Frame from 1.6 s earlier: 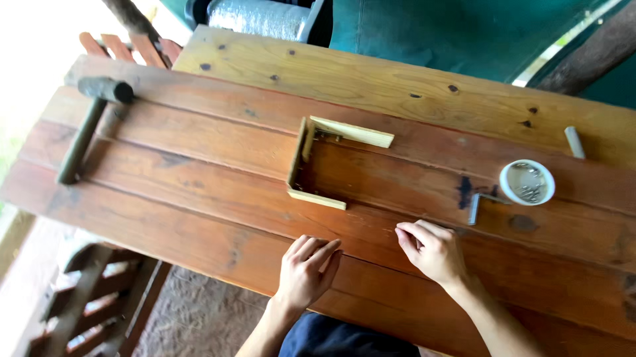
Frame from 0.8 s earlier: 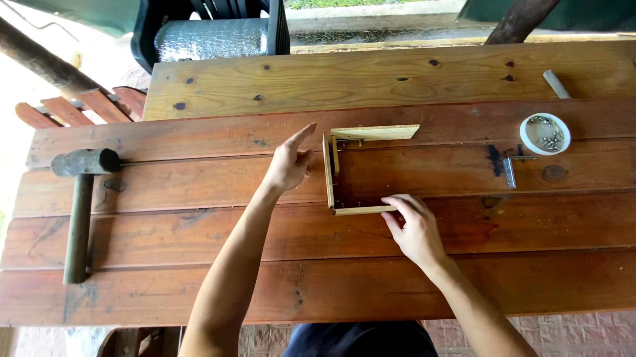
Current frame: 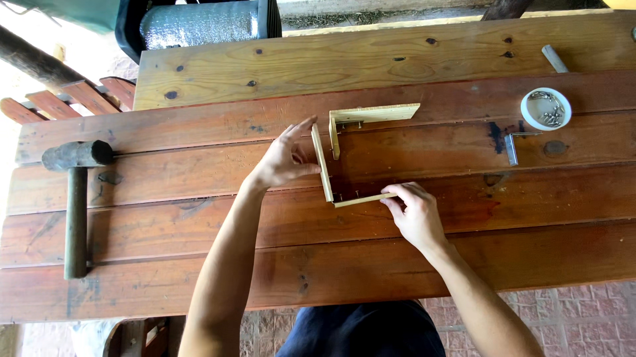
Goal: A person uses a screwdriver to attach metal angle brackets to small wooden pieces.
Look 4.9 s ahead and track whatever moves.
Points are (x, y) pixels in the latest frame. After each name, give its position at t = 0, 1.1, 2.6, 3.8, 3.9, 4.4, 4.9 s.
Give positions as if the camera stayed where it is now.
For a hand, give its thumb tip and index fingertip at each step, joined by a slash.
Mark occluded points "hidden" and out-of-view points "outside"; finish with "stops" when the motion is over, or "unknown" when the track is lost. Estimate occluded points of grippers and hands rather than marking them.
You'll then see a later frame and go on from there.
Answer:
long wooden slat with holes: (322, 164) (590, 216) outside outside outside outside outside
short wooden slat with metal angle bracket: (365, 199) outside outside outside outside (633, 221) outside
left hand: (322, 174)/(314, 116) (548, 216)/(540, 170) outside outside outside (630, 178)/(627, 166) (635, 176)/(628, 184)
right hand: (385, 198)/(384, 192) outside outside outside outside outside outside

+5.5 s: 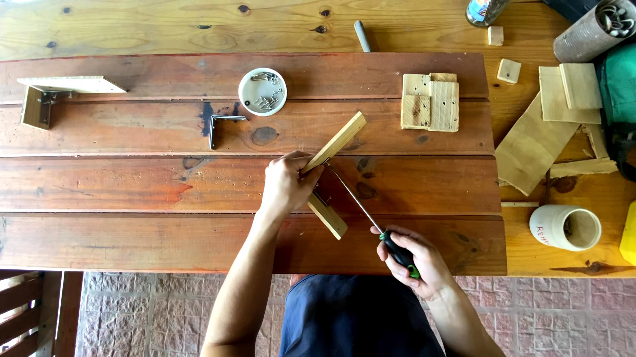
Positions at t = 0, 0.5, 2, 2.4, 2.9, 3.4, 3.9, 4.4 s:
black and green screwdriver: (378, 228) (374, 227) (384, 220) (385, 217) (383, 218) (387, 217) (391, 213) (391, 213)
right hand: (393, 237)/(374, 231) (390, 236)/(369, 232) (395, 231)/(384, 224) (392, 235)/(402, 213) (389, 235)/(396, 221) (398, 229)/(396, 239) (402, 227)/(402, 215) (397, 226)/(398, 216)

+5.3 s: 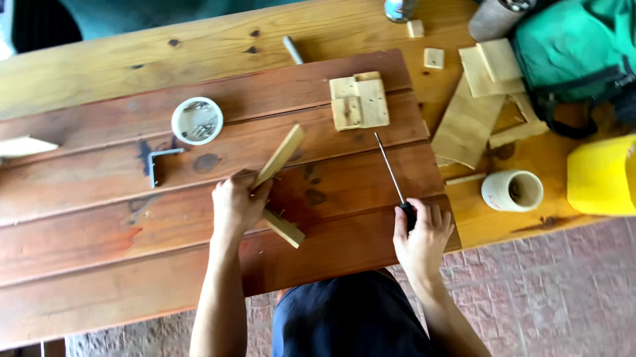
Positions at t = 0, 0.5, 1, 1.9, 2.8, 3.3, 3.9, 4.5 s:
black and green screwdriver: (399, 194) (396, 179) (396, 179) (396, 179) (396, 179) (396, 179) (396, 179) (396, 199)
long wooden slat with holes: (278, 158) (279, 157) (288, 154) (269, 172) (272, 173) (270, 177) (282, 165) (282, 165)
short wooden slat with metal angle bracket: (281, 226) (281, 227) (289, 226) (265, 230) (268, 227) stops
small silver screw: (277, 178) hidden hidden (192, 135) (191, 131) hidden hidden hidden
left hand: (269, 184)/(264, 185) (268, 180)/(260, 187) (271, 185)/(269, 181) (238, 168)/(238, 166) (233, 154)/(235, 169) (237, 154)/(232, 172) (241, 178)/(244, 181) (398, 218)/(391, 188)
right hand: (399, 209)/(409, 202) (359, 206)/(366, 193) (278, 187)/(279, 179) (200, 130)/(194, 128) (193, 124)/(193, 131) (199, 118)/(194, 119) (379, 204)/(377, 198) (406, 218)/(412, 198)

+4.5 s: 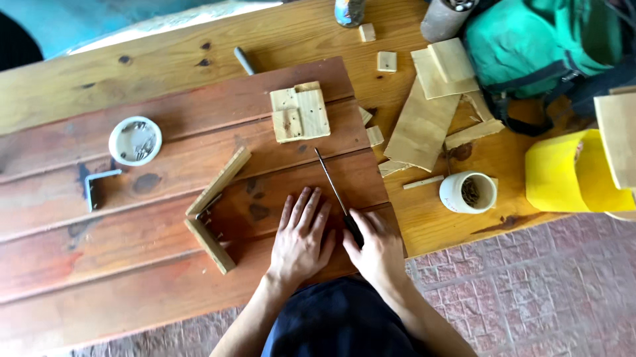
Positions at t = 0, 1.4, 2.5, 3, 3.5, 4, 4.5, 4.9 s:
black and green screwdriver: (344, 209) (262, 266) (263, 260) (261, 257) (261, 254) (263, 255) (251, 259) (254, 257)
long wooden slat with holes: (219, 182) (218, 177) (217, 173) (215, 171) (212, 171) (214, 171) (212, 171) (209, 171)
small silver screw: hidden (202, 213) (201, 217) (198, 219) (199, 220) (195, 217) (187, 220) (191, 217)
left hand: (335, 231)/(328, 201) (184, 214)/(196, 201) (198, 210)/(194, 201) (196, 213)/(193, 215) (193, 212)/(195, 212) (192, 212)/(194, 208) (192, 211)/(193, 211) (192, 212)/(183, 224)
right hand: (346, 230)/(351, 210) (261, 276)/(254, 270) (261, 270)/(256, 259) (264, 270)/(256, 260) (267, 264)/(259, 257) (267, 266)/(264, 255) (255, 272)/(249, 262) (261, 268)/(257, 262)

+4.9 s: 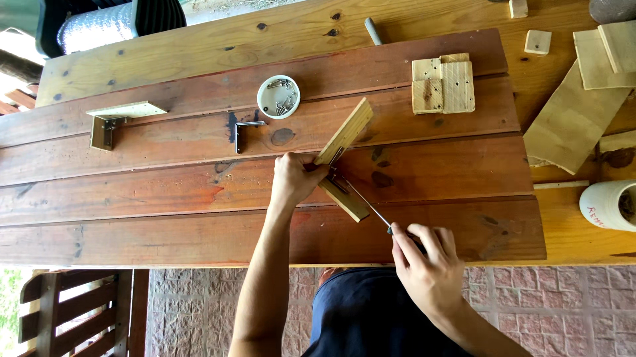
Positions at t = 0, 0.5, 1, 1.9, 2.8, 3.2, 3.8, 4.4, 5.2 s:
black and green screwdriver: (385, 221) (393, 218) (396, 218) (484, 190) (467, 174) stops
long wooden slat with holes: (345, 133) (346, 133) (348, 134) (349, 137) (349, 134) (344, 132) (332, 135) (330, 139) (349, 107)
small silver screw: (337, 171) (338, 171) (340, 174) hidden hidden (340, 170) (280, 99) hidden hidden
left hand: (323, 170)/(315, 178) (324, 169)/(318, 176) (324, 169)/(322, 173) (334, 168)/(329, 160) (330, 163)/(323, 165) (322, 160)/(315, 164) (310, 147)/(309, 131) (311, 145)/(313, 138) (343, 143)/(340, 132)
right hand: (396, 232)/(395, 225) (398, 229)/(406, 219) (400, 229)/(417, 226) (476, 204)/(489, 198) (343, 176)/(339, 170) (344, 175)/(345, 171) (285, 96)/(281, 94) (288, 86)/(284, 82) (362, 161)/(364, 132)

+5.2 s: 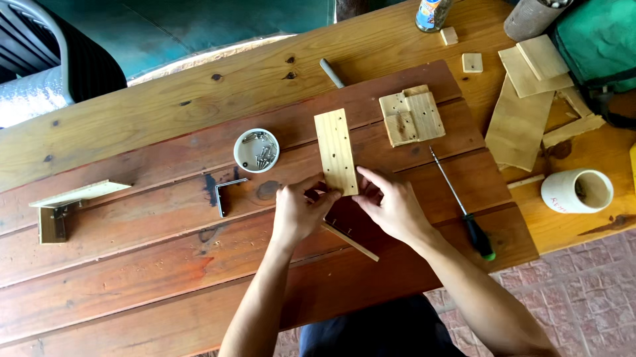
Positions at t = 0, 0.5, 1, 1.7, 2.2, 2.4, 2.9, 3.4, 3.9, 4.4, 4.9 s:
black and green screwdriver: (463, 209) (463, 209) (463, 209) (463, 209) (463, 209) (475, 211) (473, 216) (425, 222) (437, 227) (412, 246) (401, 250)
long wooden slat with holes: (336, 153) (364, 131) (371, 128) (373, 124) stops
short wooden slat with metal angle bracket: (350, 241) (350, 241) (350, 241) (350, 241) (350, 241) (350, 241) (350, 241) (344, 239) (332, 196) (332, 189) (328, 186)
left hand: (341, 190)/(333, 179) (369, 167)/(357, 148) (374, 164)/(364, 144) (372, 160)/(365, 140) (391, 192)/(385, 176) (471, 259)/(463, 242) (463, 261)/(453, 240) (355, 233)/(318, 232) (321, 209)/(329, 190) (336, 200)/(336, 181) (330, 196)/(330, 191)
right hand: (360, 204)/(357, 176) (386, 166)/(384, 148) (394, 163)/(395, 153) (403, 176)/(406, 167) (445, 210)/(447, 205) (470, 214)/(472, 207) (463, 230)/(473, 213) (426, 231)/(426, 219) (437, 235)/(437, 225) (421, 266)/(413, 246) (418, 257)/(398, 250)

